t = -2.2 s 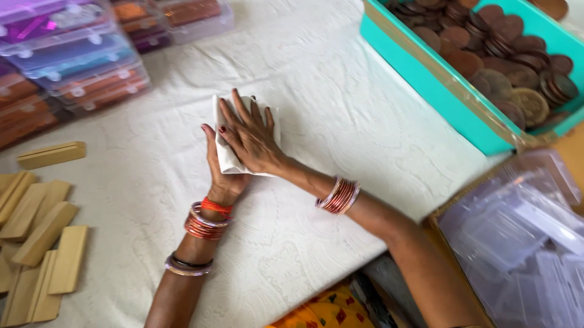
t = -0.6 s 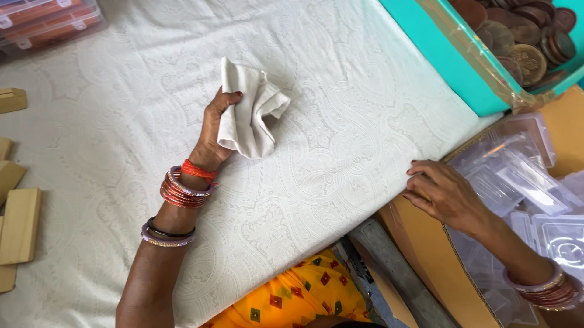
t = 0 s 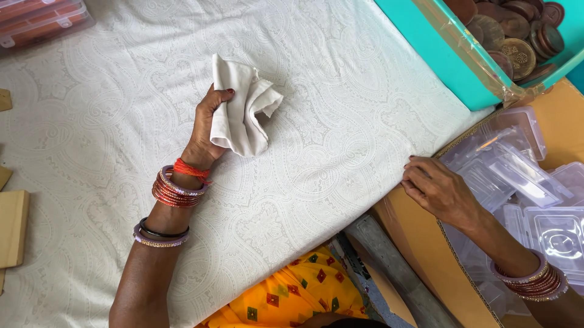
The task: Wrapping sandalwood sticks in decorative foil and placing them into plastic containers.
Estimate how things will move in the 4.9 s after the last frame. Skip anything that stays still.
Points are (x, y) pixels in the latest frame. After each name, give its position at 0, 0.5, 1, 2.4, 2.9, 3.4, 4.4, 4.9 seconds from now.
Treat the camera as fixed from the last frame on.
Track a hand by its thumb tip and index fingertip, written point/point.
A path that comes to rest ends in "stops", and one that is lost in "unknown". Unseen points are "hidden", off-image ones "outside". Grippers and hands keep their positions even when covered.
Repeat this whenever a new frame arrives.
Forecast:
white wiping cloth: (243, 107) (244, 106) (247, 109) (244, 136) stops
left hand: (230, 94)/(234, 76) (230, 94)/(233, 78) (233, 96)/(235, 78) (202, 74)/(210, 75) (198, 69)/(203, 71) (207, 75)/(211, 72) (229, 101)/(232, 97) (229, 100)/(232, 99)
right hand: (405, 186)/(407, 177) (409, 190)/(406, 179) (441, 125)/(441, 122) (220, 70)/(214, 63) (231, 65)/(225, 61) (229, 71)/(224, 68) (439, 16)/(445, 14) (445, 20)/(451, 16)

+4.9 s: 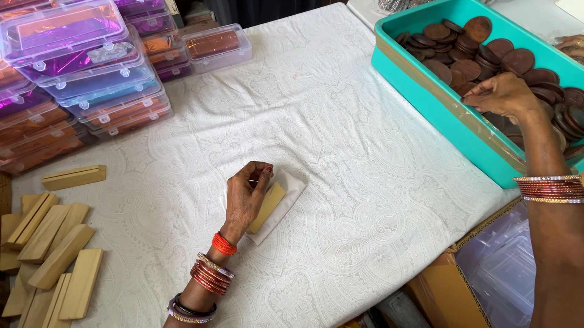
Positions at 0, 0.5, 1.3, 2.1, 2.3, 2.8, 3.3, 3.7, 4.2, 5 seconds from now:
white wiping cloth: (278, 204) (278, 204) (278, 204) (278, 204) (283, 191) (240, 167) (232, 166) (222, 185) (240, 179) (227, 205)
pale sandalwood stick: (266, 208) (266, 208) (266, 208) (266, 208) (272, 196) (248, 182) (225, 168) (207, 157) (233, 160) (235, 157)
left hand: (268, 171)/(270, 169) (268, 173)/(271, 172) (269, 171)/(272, 170) (263, 166)/(263, 160) (286, 194)/(263, 161) (240, 163)/(243, 153) (213, 152)/(224, 134) (199, 151)/(197, 132) (224, 156)/(223, 137) (230, 167)/(244, 151)
right hand: (464, 104)/(470, 100) (467, 103)/(473, 94) (463, 100)/(462, 95) (465, 71)/(468, 62) (380, 115)/(375, 104) (260, 153)/(260, 121) (216, 168)/(214, 126) (220, 181)/(219, 149) (239, 178)/(240, 149) (236, 192)/(237, 156)

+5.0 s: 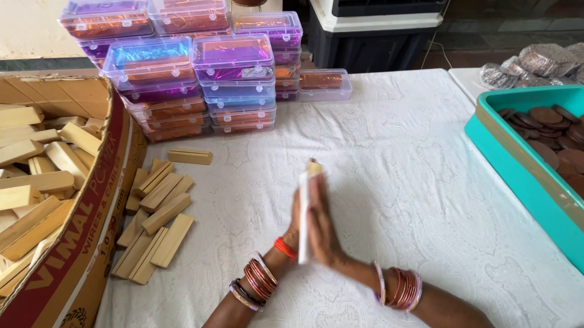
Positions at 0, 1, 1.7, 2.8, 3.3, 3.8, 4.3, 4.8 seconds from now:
white wiping cloth: (304, 217) (325, 203) (306, 227) (345, 188) (338, 184) (307, 214) (292, 232) (328, 196)
pale sandalwood stick: (313, 178) hidden (315, 180) (335, 203) (328, 186) (322, 171) (305, 176) (314, 177)
left hand: (307, 185)/(320, 175) (308, 189)/(324, 176) (312, 197)/(313, 180) (331, 191)/(333, 170) (334, 192)/(345, 184) (314, 189)/(325, 175) (300, 179)/(312, 164) (318, 192)/(333, 183)
right hand: (315, 208)/(322, 177) (332, 195)/(344, 168) (316, 220)/(326, 187) (347, 178)/(359, 154) (346, 174)/(362, 147) (318, 208)/(328, 176) (306, 230)/(313, 192) (330, 200)/(343, 166)

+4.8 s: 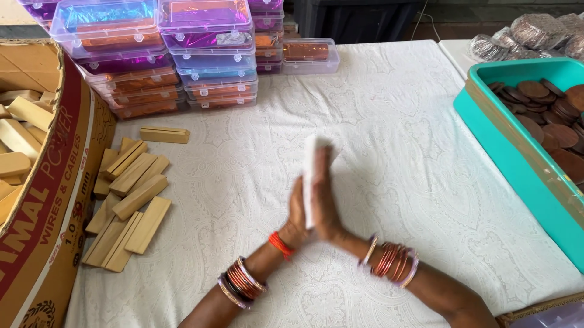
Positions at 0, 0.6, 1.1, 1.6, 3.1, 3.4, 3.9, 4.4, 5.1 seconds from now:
white wiping cloth: (311, 180) (316, 171) (336, 163) (296, 203) (314, 188) (319, 247) (339, 159) (319, 164) (286, 153)
pale sandalwood stick: (297, 161) (308, 162) (329, 186) (313, 152) (371, 159) stops
pale sandalwood stick: (148, 225) (148, 225) (148, 225) (148, 225) (158, 212) (219, 194) (282, 163) (312, 189) hidden
left hand: (301, 176)/(317, 167) (302, 167)/(303, 151) (324, 179)/(330, 160) (300, 169)/(312, 158) (168, 210)/(158, 188) (230, 185)/(223, 163) (278, 149)/(290, 145) (310, 177)/(316, 159) (288, 162)/(290, 147)
right hand: (313, 185)/(327, 149) (319, 182)/(325, 154) (337, 157)/(351, 131) (305, 194)/(312, 160) (310, 166)/(301, 144) (306, 246)/(284, 251) (343, 136)/(341, 118) (319, 157)/(325, 130) (290, 168)/(299, 138)

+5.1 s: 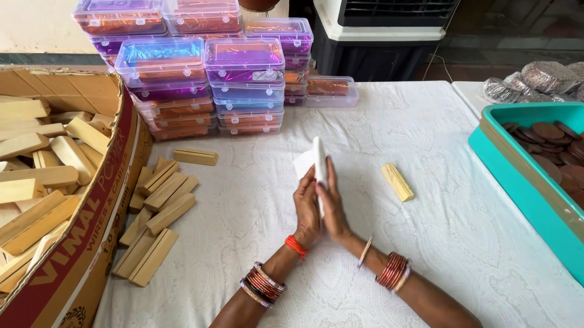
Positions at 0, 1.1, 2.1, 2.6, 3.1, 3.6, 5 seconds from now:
white wiping cloth: (315, 171) (324, 205) (320, 205) (351, 184) (342, 186) (296, 230) (303, 226)
pale sandalwood stick: hidden hidden hidden (343, 213) (325, 197) (306, 180) (314, 184)
left hand: (315, 181)/(316, 166) (314, 186)/(315, 172) (312, 182)/(325, 170) (332, 194)/(343, 180) (324, 189)/(339, 178) (279, 173)/(301, 154) (307, 182)/(311, 164)
right hand: (319, 185)/(327, 158) (330, 192)/(339, 170) (331, 197)/(347, 175) (361, 173)/(372, 157) (352, 177)/(364, 156) (309, 224)/(314, 195) (315, 220)/(326, 189)

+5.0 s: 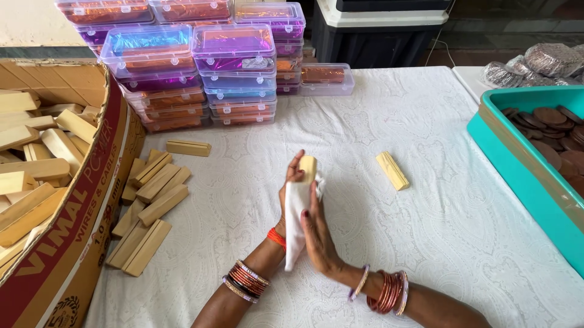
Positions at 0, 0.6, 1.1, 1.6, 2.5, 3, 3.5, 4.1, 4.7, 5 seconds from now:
white wiping cloth: (296, 219) (292, 218) (319, 191) (342, 178) (308, 211) (343, 176) (342, 174) (315, 206) (297, 221) (346, 173)
pale sandalwood stick: (307, 177) (301, 172) (320, 188) (338, 204) (309, 172) (338, 210) (331, 193) (322, 173) (303, 173) (340, 207)
left hand: (301, 174)/(305, 156) (297, 169)/(297, 151) (316, 182)/(322, 170) (331, 193)/(334, 177) (308, 178)/(307, 160) (333, 196)/(335, 175) (325, 191)/(331, 173) (306, 179)/(313, 162) (296, 172)/(302, 161) (336, 200)/(342, 181)
right hand: (308, 213)/(320, 182) (308, 209)/(318, 176) (329, 186)/(341, 158) (355, 170)/(359, 152) (327, 202)/(334, 169) (354, 173)/(368, 148) (353, 177)/(364, 151) (328, 200)/(338, 172) (307, 216)/(313, 182) (359, 168)/(370, 148)

